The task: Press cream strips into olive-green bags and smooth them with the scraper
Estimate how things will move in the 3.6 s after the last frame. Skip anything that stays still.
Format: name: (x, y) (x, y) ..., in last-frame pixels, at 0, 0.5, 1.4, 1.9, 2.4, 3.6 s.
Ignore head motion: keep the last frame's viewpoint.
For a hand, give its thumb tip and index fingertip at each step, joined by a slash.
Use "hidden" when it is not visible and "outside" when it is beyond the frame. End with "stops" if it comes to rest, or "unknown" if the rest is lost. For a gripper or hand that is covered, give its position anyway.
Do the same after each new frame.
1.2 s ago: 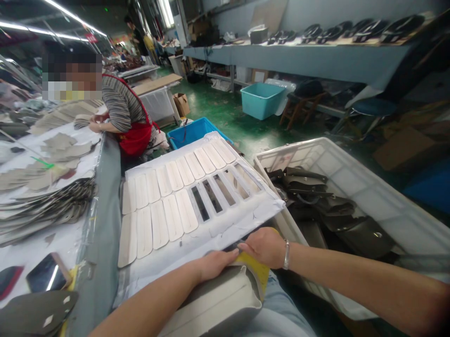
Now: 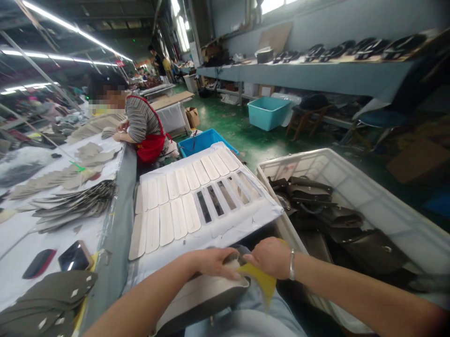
yellow scraper: (264, 274) (254, 259) (257, 275) (257, 229) (222, 239) (265, 290)
olive-green bag with cream bottom: (204, 296) (209, 287) (210, 289) (210, 288) (208, 286) (196, 295)
left hand: (241, 274)/(242, 261) (236, 243)/(240, 258) (240, 253)/(243, 263) (231, 262)/(239, 251) (229, 261)/(235, 259) (232, 288)/(238, 246)
right hand: (246, 255)/(261, 263) (247, 242)/(256, 249) (250, 254)/(260, 264) (252, 217)/(250, 231) (218, 215)/(223, 234) (255, 283)/(261, 288)

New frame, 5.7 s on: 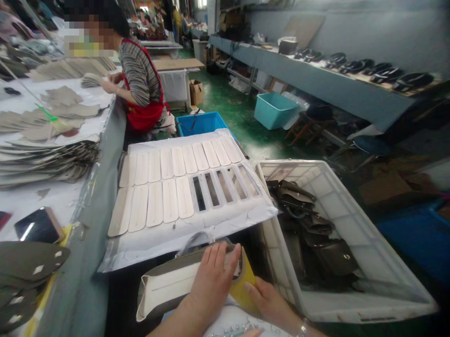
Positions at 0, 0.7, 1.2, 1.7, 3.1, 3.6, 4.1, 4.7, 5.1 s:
yellow scraper: (245, 284) (278, 283) (264, 258) (196, 267) (155, 252) (164, 255) (172, 267) (174, 269) (166, 261)
olive-green bag with cream bottom: (186, 281) (187, 288) (182, 286) (186, 296) (186, 278) (178, 279) (176, 283) (181, 295) (179, 294)
left hand: (226, 267)/(239, 246) (238, 290)/(235, 245) (235, 287)/(236, 247) (105, 302)/(127, 272) (130, 293)/(151, 280) (126, 282)/(148, 267) (132, 275)/(153, 265) (112, 279)/(146, 268) (124, 287)/(146, 268)
right hand: (244, 283)/(241, 290) (266, 271)/(259, 270) (250, 253)/(242, 249) (188, 271)/(183, 261) (124, 285)/(140, 269) (134, 277)/(151, 265) (151, 272)/(147, 273) (145, 269)/(164, 264) (136, 274)/(154, 262)

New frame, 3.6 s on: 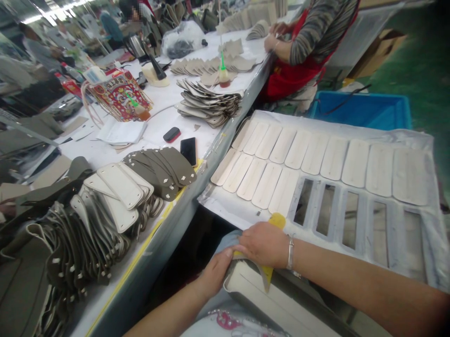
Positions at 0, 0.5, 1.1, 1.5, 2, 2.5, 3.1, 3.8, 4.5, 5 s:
yellow scraper: (267, 255) (270, 274) (279, 286) (270, 265) (280, 282) outside (215, 324) (215, 313) (231, 322) (224, 318)
olive-green bag with cream bottom: (281, 304) (280, 309) (282, 328) (281, 325) (278, 335) (268, 320) (278, 332) (288, 329) (305, 327) (297, 321)
left hand: (231, 248)/(247, 249) (238, 247)/(252, 253) (224, 235)/(248, 251) (231, 252)/(246, 249) (237, 263)/(248, 256) (219, 256)/(241, 256) (207, 246)/(237, 248) (226, 248)/(246, 253) (244, 254)/(250, 254) (250, 262)/(248, 245)
right hand: (236, 248)/(247, 247) (248, 256)/(241, 250) (252, 257)/(263, 263) (239, 248)/(252, 248) (247, 255)/(261, 260) outside (222, 311)/(221, 313) (225, 298)/(220, 303) (241, 315)/(234, 318) (232, 303)/(228, 308)

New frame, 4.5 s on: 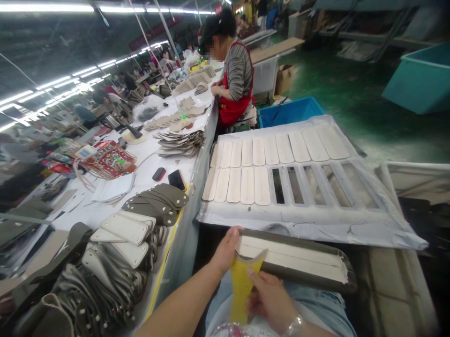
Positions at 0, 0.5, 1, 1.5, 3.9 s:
olive-green bag with cream bottom: (292, 259) (288, 260) (295, 261) (266, 263) hidden
left hand: (237, 231)/(244, 232) (243, 236)/(240, 227) (253, 237)/(245, 236) (223, 253)/(227, 239) (139, 230)/(132, 222)

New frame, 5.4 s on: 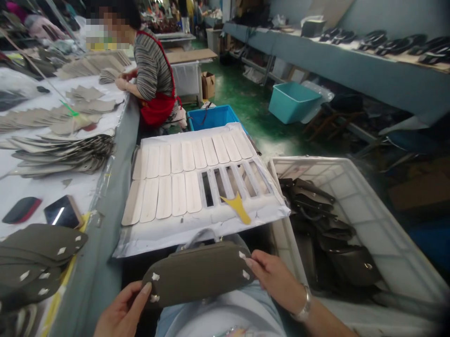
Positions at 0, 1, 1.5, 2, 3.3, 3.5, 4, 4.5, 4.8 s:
olive-green base panel with metal tabs: (200, 273) (200, 276) (178, 279) (183, 279) (206, 277) (204, 273) (201, 267) (185, 280) (176, 285)
left hand: (150, 287)/(147, 285) (144, 278)/(139, 294) (139, 282)/(136, 293) (140, 284)/(136, 282) (242, 285)/(245, 249) (244, 285)/(244, 246) (253, 300)/(242, 278) (141, 287)/(139, 274) (140, 289)/(138, 275)

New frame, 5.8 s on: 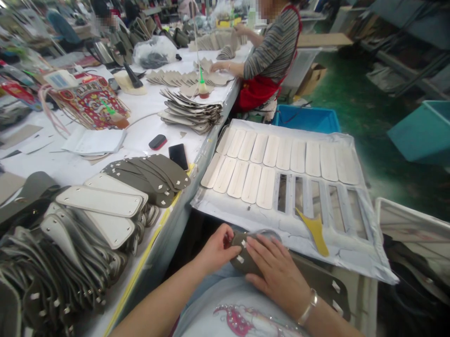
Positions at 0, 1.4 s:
olive-green base panel with metal tabs: (288, 273) (307, 299)
left hand: (241, 249)/(234, 241) (294, 267)/(298, 242)
right hand: (251, 274)/(245, 245) (352, 272)/(340, 241)

